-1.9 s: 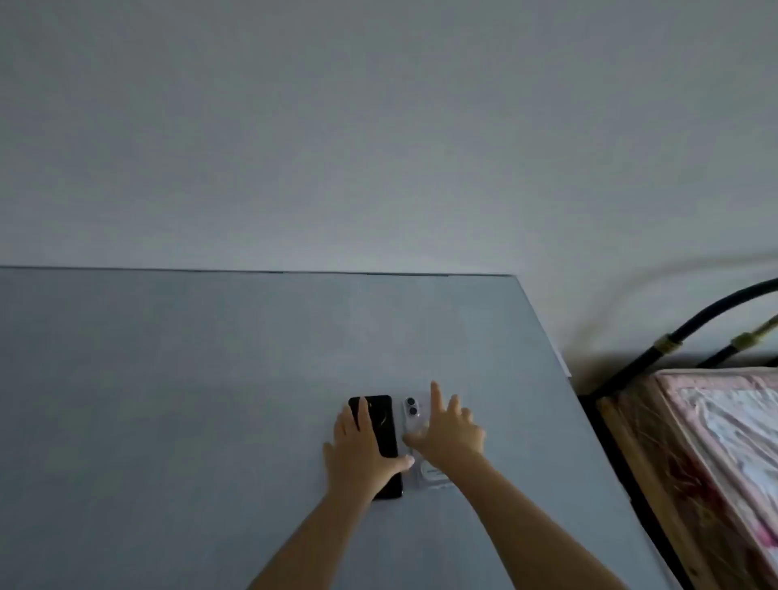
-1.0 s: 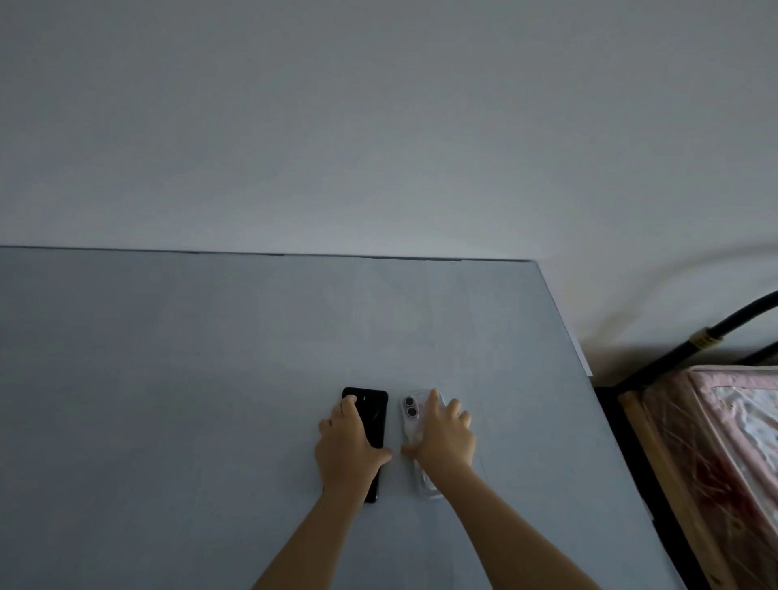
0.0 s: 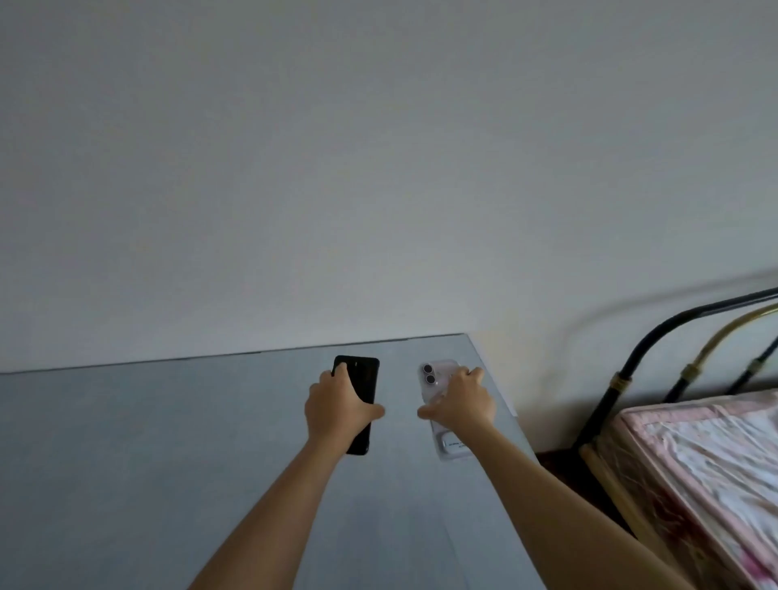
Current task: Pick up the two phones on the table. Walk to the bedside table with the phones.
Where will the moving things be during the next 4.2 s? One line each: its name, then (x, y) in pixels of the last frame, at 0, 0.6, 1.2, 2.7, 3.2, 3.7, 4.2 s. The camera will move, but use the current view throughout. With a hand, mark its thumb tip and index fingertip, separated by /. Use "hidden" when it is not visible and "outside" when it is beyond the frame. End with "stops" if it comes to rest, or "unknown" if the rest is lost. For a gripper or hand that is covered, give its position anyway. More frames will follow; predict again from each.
black phone: (354, 403) (409, 414) (621, 539) hidden hidden hidden hidden
lilac phone in clear case: (446, 409) (542, 480) outside hidden hidden hidden hidden
left hand: (381, 411)/(346, 375) (438, 435)/(412, 391) outside/(637, 465) unknown
right hand: (419, 412)/(461, 377) (508, 464)/(582, 435) outside unknown

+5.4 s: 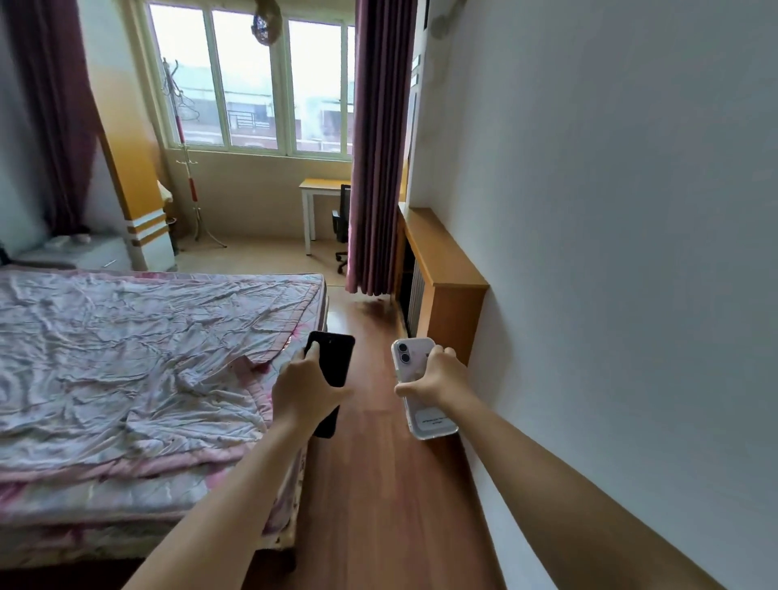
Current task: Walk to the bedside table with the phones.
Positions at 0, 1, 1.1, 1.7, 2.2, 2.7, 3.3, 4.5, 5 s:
black phone: (325, 382) (317, 281) (319, 275) (335, 241) (330, 226) (331, 211) (335, 206) (295, 182) (267, 185)
lilac phone in clear case: (423, 388) (382, 281) (382, 274) (383, 241) (372, 227) (371, 212) (369, 203) (324, 181) (287, 181)
left hand: (352, 389)/(316, 343) (333, 284)/(309, 262) (334, 277)/(312, 256) (347, 242)/(328, 229) (340, 227)/(327, 220) (338, 213)/(328, 206) (342, 207)/(331, 202) (302, 182)/(286, 175) (273, 185)/(256, 180)
right hand: (394, 388)/(430, 361) (364, 279)/(386, 268) (365, 272)/(386, 263) (371, 240)/(385, 233) (361, 225)/(374, 219) (361, 210)/(374, 206) (361, 203)/(370, 198) (320, 182)/(322, 178) (285, 181)/(282, 177)

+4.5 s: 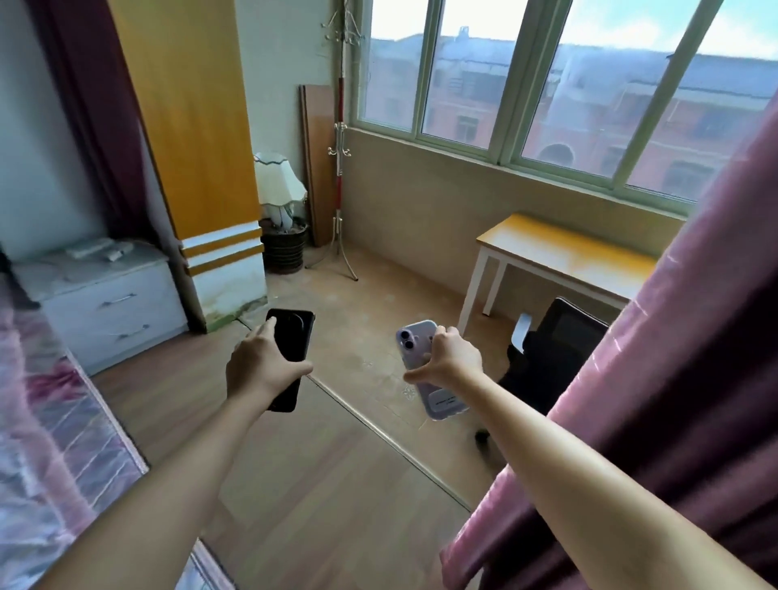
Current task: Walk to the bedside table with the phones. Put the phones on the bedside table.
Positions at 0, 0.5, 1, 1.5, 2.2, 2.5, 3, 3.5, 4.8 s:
black phone: (286, 358) (215, 318) (162, 273) (121, 230) (47, 202) (28, 200) (22, 202) (8, 223) (40, 271)
lilac phone in clear case: (430, 370) (329, 300) (262, 256) (205, 223) (126, 201) (107, 199) (87, 202) (75, 224) (92, 268)
left hand: (312, 365)/(273, 316) (239, 324)/(189, 295) (185, 281)/(135, 262) (141, 239)/(97, 226) (67, 211)/(30, 204) (49, 209)/(7, 198) (39, 210)/(5, 208) (25, 231)/(1, 231) (58, 277)/(35, 278)
right hand: (402, 375)/(434, 346) (308, 307)/(326, 282) (243, 263)/(257, 243) (187, 230)/(199, 213) (109, 206)/(124, 194) (91, 203)/(107, 191) (72, 205)/(86, 197) (58, 227)/(77, 219) (78, 271)/(99, 261)

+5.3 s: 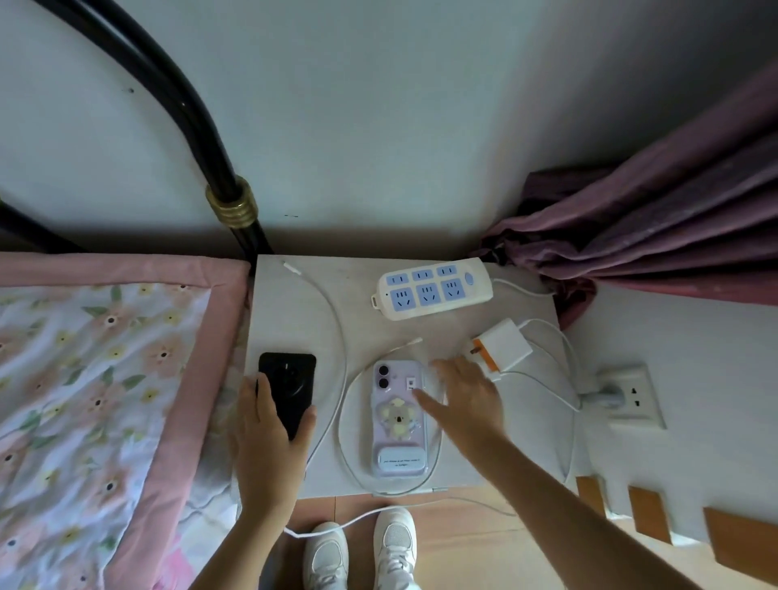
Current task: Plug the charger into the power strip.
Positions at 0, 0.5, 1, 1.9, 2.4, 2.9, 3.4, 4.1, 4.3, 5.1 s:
black phone: (282, 411) (277, 383) stops
small white charger: (469, 381) (465, 378) (434, 297) (409, 288) (392, 299) (398, 298) (407, 293) stops
large white and orange charger: (502, 346) (502, 346) (502, 346) (502, 346) (502, 346) (502, 346) (491, 345) (472, 276) (469, 260) (457, 264)
long white charging cable: (319, 533) (319, 533) (319, 533) (319, 533) (319, 533) (319, 533) (319, 533) (319, 533) (319, 533) (315, 511)
left hand: (313, 405)/(260, 379) (379, 357)/(352, 315) (401, 319)/(382, 268) (406, 315)/(382, 267) (398, 319)/(385, 270) (393, 326)/(383, 269) (409, 320)/(397, 274) (395, 315)/(391, 267) (392, 317)/(391, 275) (397, 317)/(391, 276)
right hand: (413, 407)/(433, 382) (467, 403)/(463, 366) (423, 306)/(428, 278) (405, 298)/(406, 284) (399, 293)/(404, 281) (392, 273)/(407, 288) (467, 352)/(510, 337) (464, 277)/(477, 277) (456, 257)/(475, 258) (448, 268)/(457, 265)

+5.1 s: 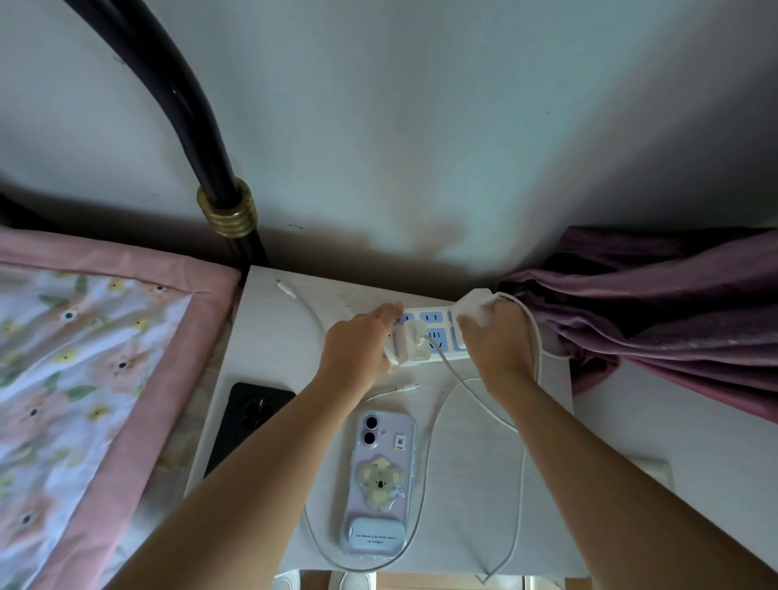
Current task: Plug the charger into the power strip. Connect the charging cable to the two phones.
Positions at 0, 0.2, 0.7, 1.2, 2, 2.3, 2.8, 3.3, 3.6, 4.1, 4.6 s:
black phone: (246, 426) (246, 426) (246, 426) (246, 426) (246, 426) (213, 493) (298, 391) (310, 363) (317, 358) (323, 342) (315, 351)
long white charging cable: (256, 564) (245, 561) (218, 554) (231, 551) outside outside outside outside outside outside outside
left hand: (398, 360)/(398, 314) (394, 358)/(399, 310) (302, 291)/(293, 293) (298, 285)/(300, 303) (258, 416)/(269, 440) (225, 450)/(237, 446) (240, 442)/(265, 459) (284, 411)/(306, 437) (282, 410)/(307, 434) (282, 417)/(306, 441) (283, 425)/(300, 443)
right hand: (464, 316)/(475, 314) (459, 319)/(469, 322) (458, 327)/(461, 323) (458, 309)/(457, 299) (299, 408)/(293, 394) (265, 448)/(276, 465) (317, 361)/(324, 360) (327, 340)/(329, 342) (326, 340)/(330, 338) (327, 327)/(334, 316) (314, 340)/(328, 333)

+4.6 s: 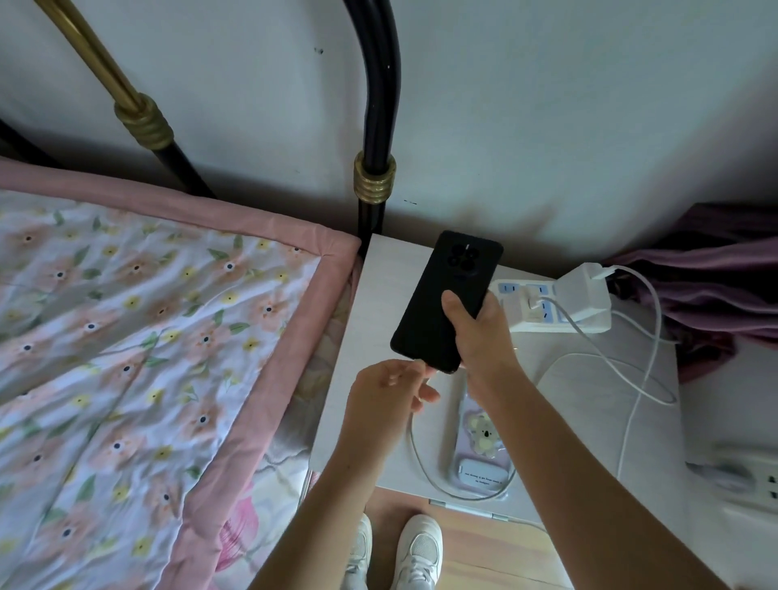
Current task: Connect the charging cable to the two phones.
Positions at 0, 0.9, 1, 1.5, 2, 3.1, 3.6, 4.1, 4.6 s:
black phone: (446, 300) (389, 360) (393, 358) (382, 356) stops
lilac phone in clear case: (483, 433) (483, 433) (488, 429) (486, 428) (501, 368) (474, 279) (484, 281) (479, 297) (462, 376)
long white charging cable: (523, 522) (682, 481) stops
thin white charging cable: (507, 485) (507, 485) (507, 485) (567, 378) (542, 492) (521, 485) (522, 483) (524, 496) (534, 574)
left hand: (420, 359)/(435, 375) (386, 383)/(367, 355) (401, 366)/(392, 342) (498, 336)/(487, 324) (432, 323)/(447, 326) (447, 306)/(464, 324) (455, 320)/(471, 336) (452, 354)/(465, 369) (487, 425)/(451, 337)
right hand: (446, 291)/(455, 288) (464, 384)/(489, 357) (470, 407)/(525, 379) (451, 424)/(523, 396) (477, 364)/(500, 336) (471, 268)/(469, 265) (478, 271)/(491, 258) (471, 292)/(503, 263) (454, 375)/(482, 333)

